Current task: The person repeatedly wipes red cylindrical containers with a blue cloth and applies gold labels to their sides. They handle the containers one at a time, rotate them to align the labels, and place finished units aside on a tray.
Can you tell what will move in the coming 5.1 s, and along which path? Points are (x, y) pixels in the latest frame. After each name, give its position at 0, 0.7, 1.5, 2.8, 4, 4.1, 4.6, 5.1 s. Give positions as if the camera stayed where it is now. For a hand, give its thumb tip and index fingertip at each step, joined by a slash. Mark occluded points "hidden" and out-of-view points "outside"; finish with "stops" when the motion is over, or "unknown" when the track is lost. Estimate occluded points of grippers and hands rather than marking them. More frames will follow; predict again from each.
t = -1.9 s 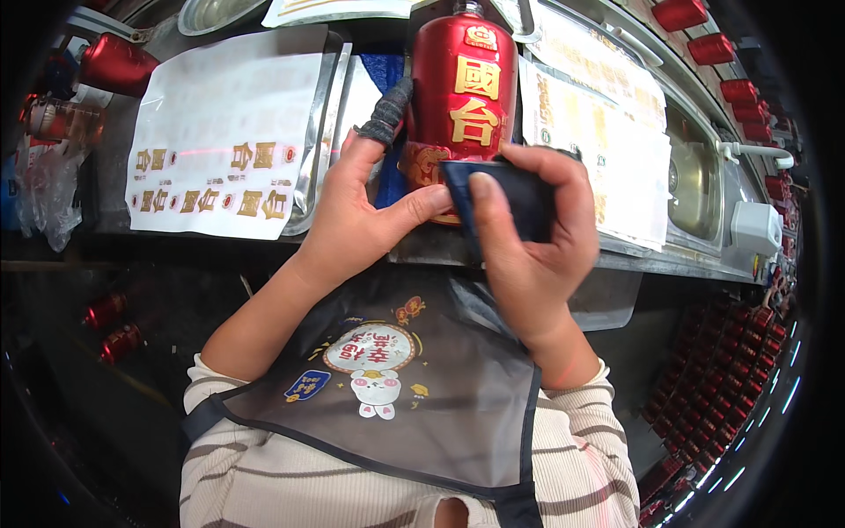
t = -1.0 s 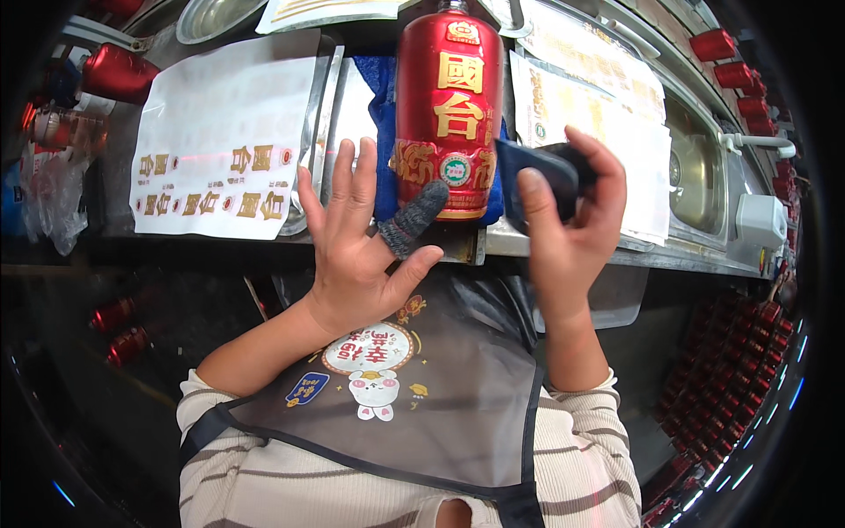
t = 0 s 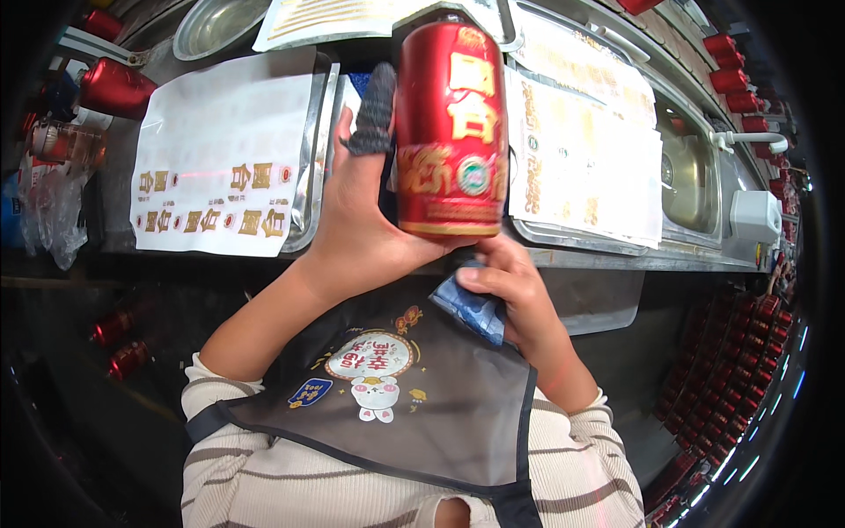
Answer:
dark blue wiping cloth: (469, 306) (479, 261) (532, 206) (483, 216) (551, 232) (532, 229) (509, 179) (533, 209)
left hand: (472, 237)/(431, 104) (433, 181)/(400, 115) (446, 192)/(406, 112) (378, 160)/(390, 126) (428, 247)/(433, 219) (416, 243)/(427, 204) (436, 228)/(432, 133) (443, 240)/(404, 144)
right hand: (458, 276)/(442, 219) (481, 259)/(475, 185) (532, 195)/(560, 164) (452, 239)/(424, 216) (544, 229)/(565, 211) (530, 226)/(549, 206) (510, 171)/(520, 162) (548, 182)/(540, 178)

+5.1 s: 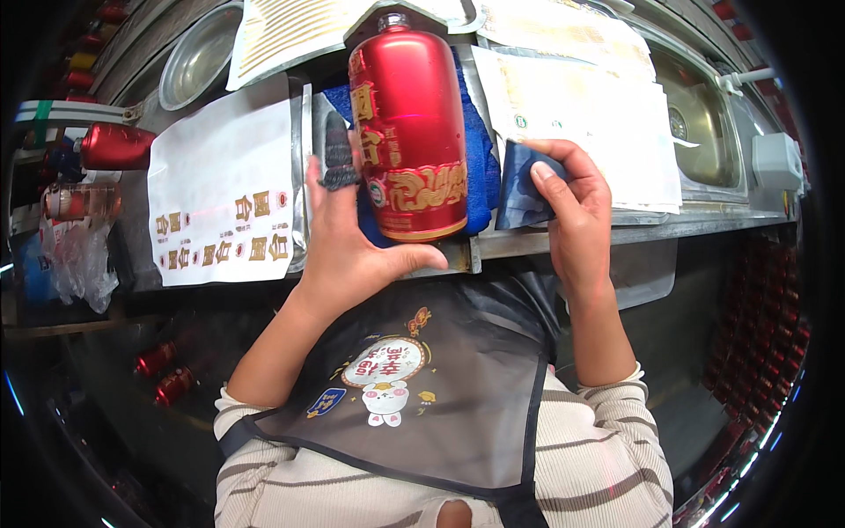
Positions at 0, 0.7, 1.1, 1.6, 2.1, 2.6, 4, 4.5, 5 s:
dark blue wiping cloth: (526, 187) (495, 246) (525, 193) (517, 198) (499, 204) (494, 216) (502, 168) (521, 191) (489, 201)
left hand: (435, 236)/(381, 146) (426, 197)/(376, 133) (442, 240)/(370, 131) (438, 228)/(372, 125) (440, 227)/(386, 137) (410, 220)/(406, 173) (442, 229)/(389, 128) (444, 232)/(371, 126) (405, 210)/(362, 131)
right hand: (536, 156)/(529, 152) (460, 176)/(474, 157) (528, 164)/(533, 137) (503, 185)/(529, 164) (507, 176)/(529, 158) (478, 225)/(477, 208) (493, 171)/(510, 150) (518, 170)/(535, 163) (496, 184)/(517, 170)

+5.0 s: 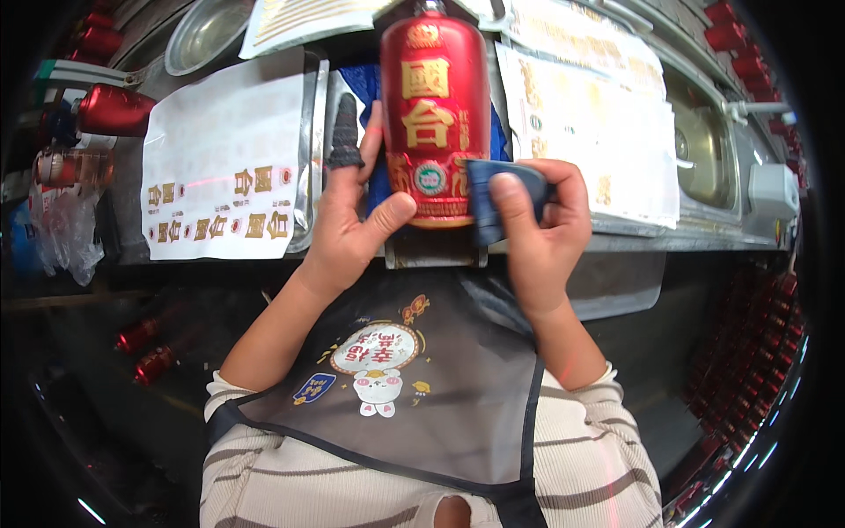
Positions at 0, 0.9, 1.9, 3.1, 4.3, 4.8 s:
red bottle with gold characters: (434, 116) (422, 106) (411, 131) (179, 384) hidden hidden
plain red bottle: (116, 111) (116, 111) (116, 111) (116, 111) (77, 188) (348, 118)
dark blue wiping cloth: (499, 198) (440, 186) hidden hidden hidden hidden
left hand: (414, 198)/(376, 115) (421, 228)/(401, 166) (423, 4)/(423, 26) (144, 400)/(151, 409) (47, 151)/(40, 132) (205, 244)/(151, 199)
right hand: (509, 182)/(529, 171) (436, 235)/(437, 190) (433, 230)/(506, 113) (343, 123)/(309, 37) (415, 133)/(400, 42) (411, 195)/outside

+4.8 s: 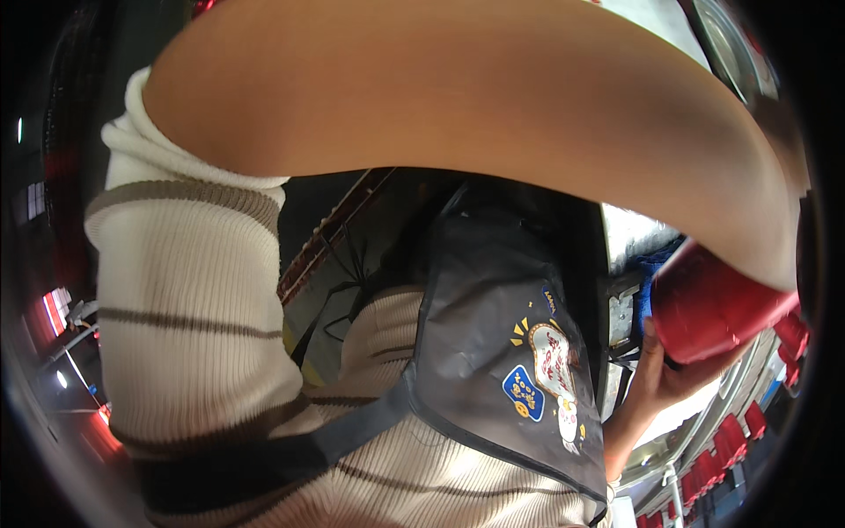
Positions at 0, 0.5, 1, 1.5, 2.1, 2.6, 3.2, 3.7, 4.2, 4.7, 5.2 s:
plain red bottle: (720, 304) (693, 304) (684, 284) (694, 271) (707, 289) (724, 287) stops
dark blue wiping cloth: hidden hidden hidden hidden hidden (667, 379) (648, 393) (656, 408) (665, 423) (663, 421) (737, 364)
left hand: (661, 188)/(656, 91) (736, 268)/(732, 159) (710, 315)/(700, 221) (705, 298)/(702, 213) (687, 310)/(721, 220) unknown
right hand: (656, 315)/(751, 323) (640, 323)/(703, 327) (595, 310)/(688, 312) (604, 292)/(690, 302) (603, 334)/(676, 319) (686, 349)/(713, 339) (681, 364)/(698, 356) (695, 369)/(709, 355) (705, 374)/(720, 359) (696, 373)/(714, 356) (764, 312)/(776, 299)

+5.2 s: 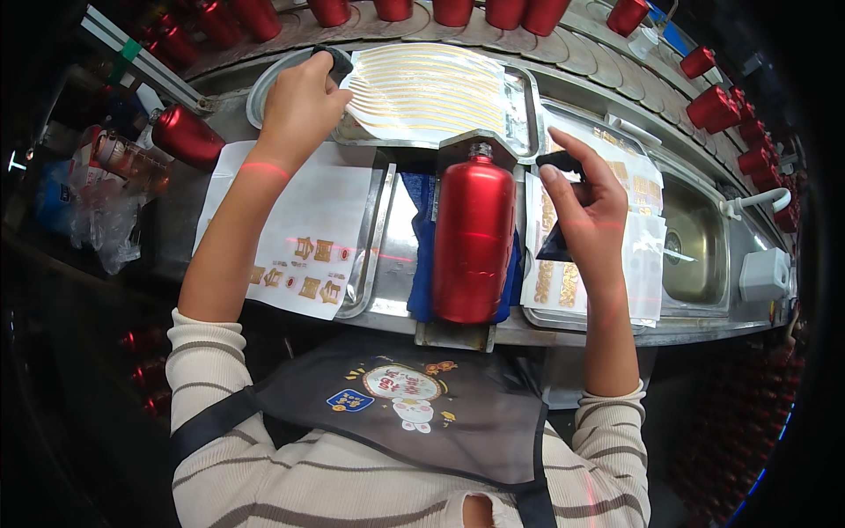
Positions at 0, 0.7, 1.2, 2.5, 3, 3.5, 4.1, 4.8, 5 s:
plain red bottle: (473, 238) (473, 238) (473, 238) (483, 239) (486, 236) (485, 236) (486, 242) stops
dark blue wiping cloth: (554, 244) (605, 352) (525, 364) (525, 368) (522, 361) (520, 360) (522, 360) stops
thin gold label strip: hidden (528, 265) (477, 301) (488, 305) (485, 302) (491, 301) (481, 300) (498, 302) (494, 301)
left hand: (347, 90)/(326, 87) (474, 251)/(473, 190) (444, 295)/(439, 262) (463, 296)/(449, 237) (451, 330)/(445, 306) (444, 319)/(456, 299) (460, 306)/(466, 263) (450, 311)/(477, 304) (464, 311)/(470, 308)
right hand: (544, 174)/(551, 135) (561, 277)/(562, 265) (507, 305)/(517, 311) (518, 308)/(523, 315) (516, 304)/(523, 312) (511, 303)/(520, 310) (511, 307)/(515, 305) (522, 306)/(527, 308) (520, 306)/(524, 306)

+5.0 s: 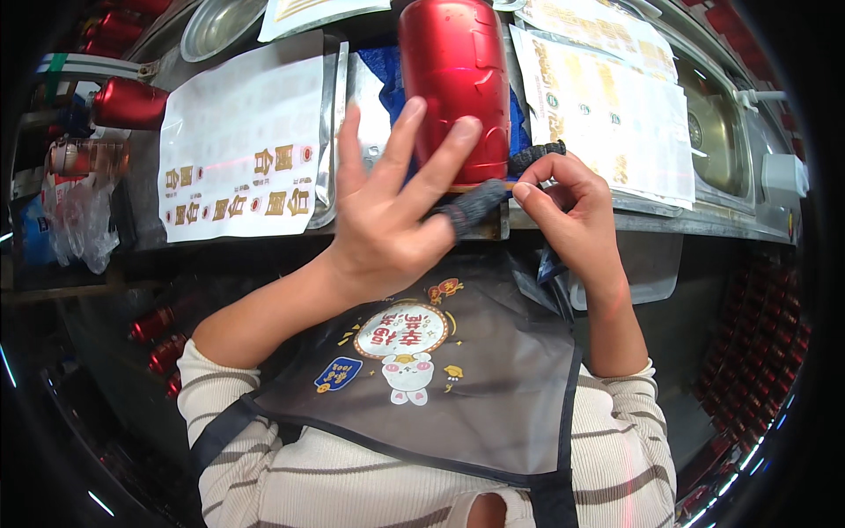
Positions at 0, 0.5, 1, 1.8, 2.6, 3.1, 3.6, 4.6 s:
thin gold label strip: (483, 186) (472, 193) (476, 195) (482, 197) (470, 197) (500, 193) (467, 200) (466, 200)
left hand: (443, 208)/(450, 198) (425, 225)/(413, 174) (463, 200)/(488, 173) (428, 221)/(438, 190) (422, 227)/(413, 192) (468, 200)/(485, 164) (422, 228)/(409, 179) (428, 235)/(409, 178)
right hand: (520, 189)/(526, 190) (525, 198)/(532, 201) (519, 191)/(525, 192) (528, 200)/(530, 204) (521, 199)/(524, 203) (514, 192)/(515, 195) (513, 202)/(522, 207) (472, 207)/(515, 181)

